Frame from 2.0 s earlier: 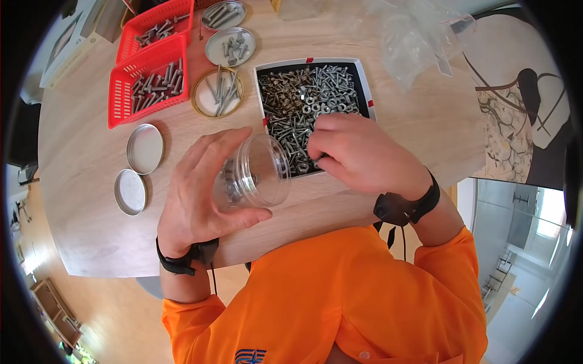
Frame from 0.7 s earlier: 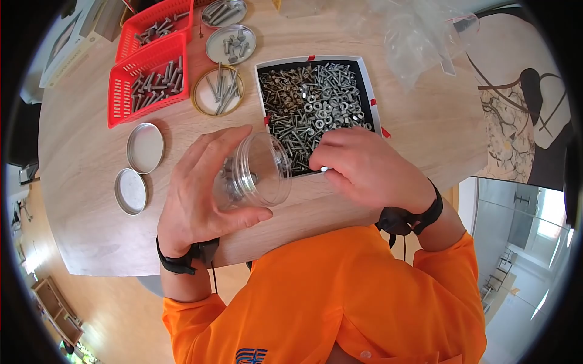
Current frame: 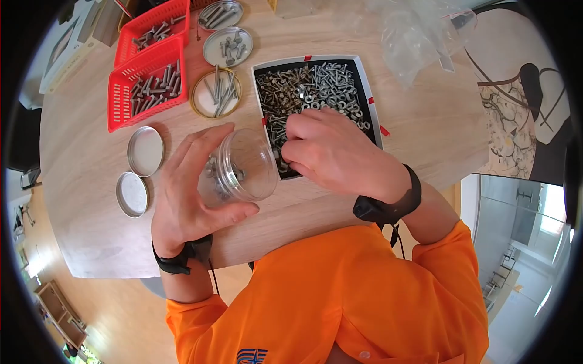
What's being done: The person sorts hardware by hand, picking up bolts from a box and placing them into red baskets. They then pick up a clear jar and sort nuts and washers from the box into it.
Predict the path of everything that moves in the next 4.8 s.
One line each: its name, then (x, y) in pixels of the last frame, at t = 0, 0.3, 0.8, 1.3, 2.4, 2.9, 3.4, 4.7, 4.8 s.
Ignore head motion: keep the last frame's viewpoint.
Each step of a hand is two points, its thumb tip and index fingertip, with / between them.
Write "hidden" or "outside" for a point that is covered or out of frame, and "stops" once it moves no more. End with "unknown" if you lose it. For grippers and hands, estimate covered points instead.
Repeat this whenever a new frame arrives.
silver hex nut: hidden hidden hidden (291, 158) (255, 174) hidden hidden hidden hidden
right hand: (301, 162)/(294, 156) (296, 163)/(296, 161) (294, 165)/(297, 159) (298, 160)/(302, 155) (283, 170)/(273, 152) (299, 187)/(293, 171) (296, 186)/(291, 168) (299, 187)/(295, 175) (299, 186)/(296, 173)

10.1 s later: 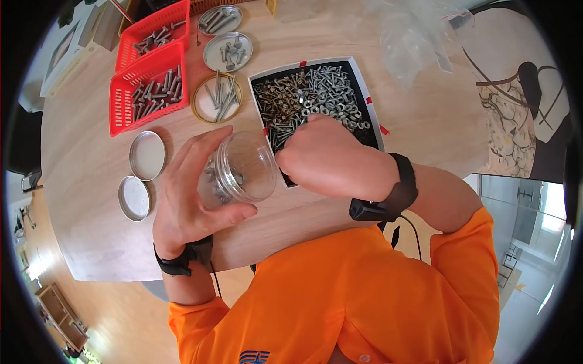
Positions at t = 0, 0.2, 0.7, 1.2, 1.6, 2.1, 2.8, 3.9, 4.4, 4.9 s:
clear plastic jar of large nuts: (238, 169) (234, 170) (226, 174) (203, 205) (200, 201) (193, 195) (202, 196) (198, 195) (202, 184) (255, 23)
left hand: (259, 217)/(227, 132) (256, 215)/(224, 132) (246, 217)/(210, 135) (230, 234)/(162, 184) (233, 217)/(172, 189) (225, 208)/(173, 186) (234, 208)/(181, 179) (224, 219)/(147, 199) (220, 216)/(196, 215) (251, 76)/(235, 60)
right hand: (306, 168)/(306, 169) (303, 163)/(301, 164) (379, 90)/(369, 79) (382, 84)/(372, 81) (375, 90)/(368, 88) (375, 94)/(371, 90) (363, 130)/(355, 127) (376, 85)/(372, 86) stops

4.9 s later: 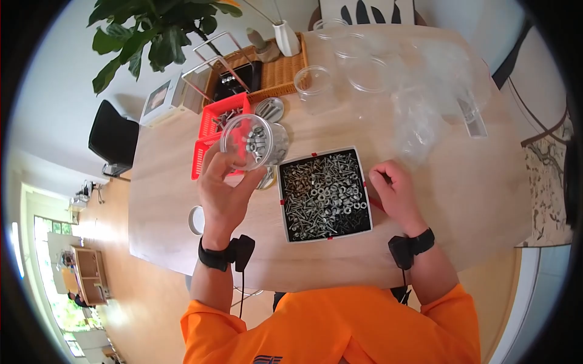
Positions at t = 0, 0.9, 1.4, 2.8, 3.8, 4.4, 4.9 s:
clear plastic jar of large nuts: (254, 142) (230, 144) (302, 94) (301, 99) stops
clear plastic jar with yellow label: (315, 89) (301, 86) (405, 196) (263, 197) (259, 205) (260, 211) (258, 210)
left hand: (257, 171)/(244, 164) (227, 178)/(212, 171) (301, 107)/(287, 99) (263, 215)/(245, 165) (255, 225)/(252, 180) (259, 236)/(256, 189) (264, 237)/(254, 186)
right hand: (372, 174)/(373, 173) (311, 105)/(312, 99) (420, 230)/(422, 219) (316, 175)/(319, 173) (316, 182)/(317, 179) (307, 181)/(304, 177) (316, 182)/(314, 178)

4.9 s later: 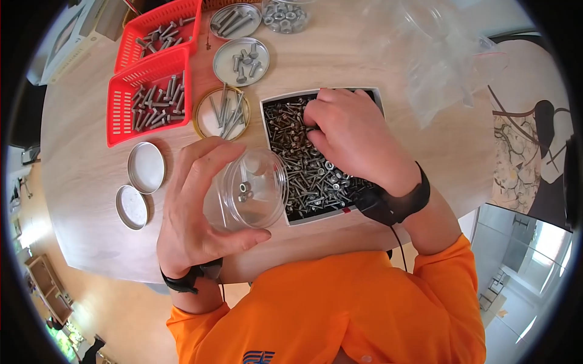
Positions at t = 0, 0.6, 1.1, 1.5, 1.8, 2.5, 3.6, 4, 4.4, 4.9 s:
left hand: (270, 238)/(235, 148) (272, 239)/(242, 152) (274, 239)/(241, 152) (273, 236)/(246, 154) (273, 235)/(244, 154) (272, 235)/(245, 154) (270, 235)/(242, 154) (267, 233)/(243, 155) (271, 239)/(238, 152) (270, 239)/(238, 153)
right hand: (319, 132)/(318, 126) (293, 177)/(293, 173) (345, 133)/(334, 122) (326, 167)/(328, 160) (341, 158)/(331, 150) (324, 158)/(321, 153) (323, 176)/(321, 167) (332, 152)/(330, 143) (342, 154)/(339, 144) (316, 147)/(318, 134)

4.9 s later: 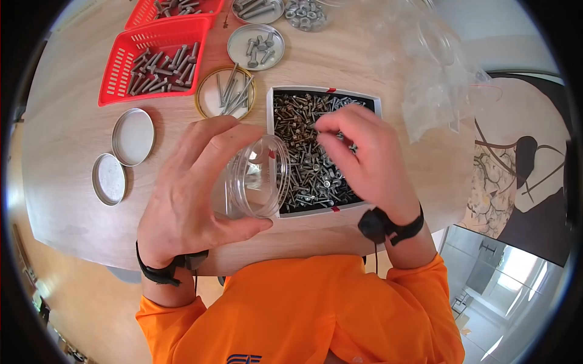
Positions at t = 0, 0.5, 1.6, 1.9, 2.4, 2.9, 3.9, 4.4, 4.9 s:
right hand: (321, 141)/(325, 129) (319, 153)/(320, 144) (330, 157)/(328, 147) (330, 156)/(329, 144) (326, 154)/(324, 149) (316, 175)/(316, 167) (344, 135)/(339, 128) (332, 144)/(335, 132) (332, 154)/(329, 144)

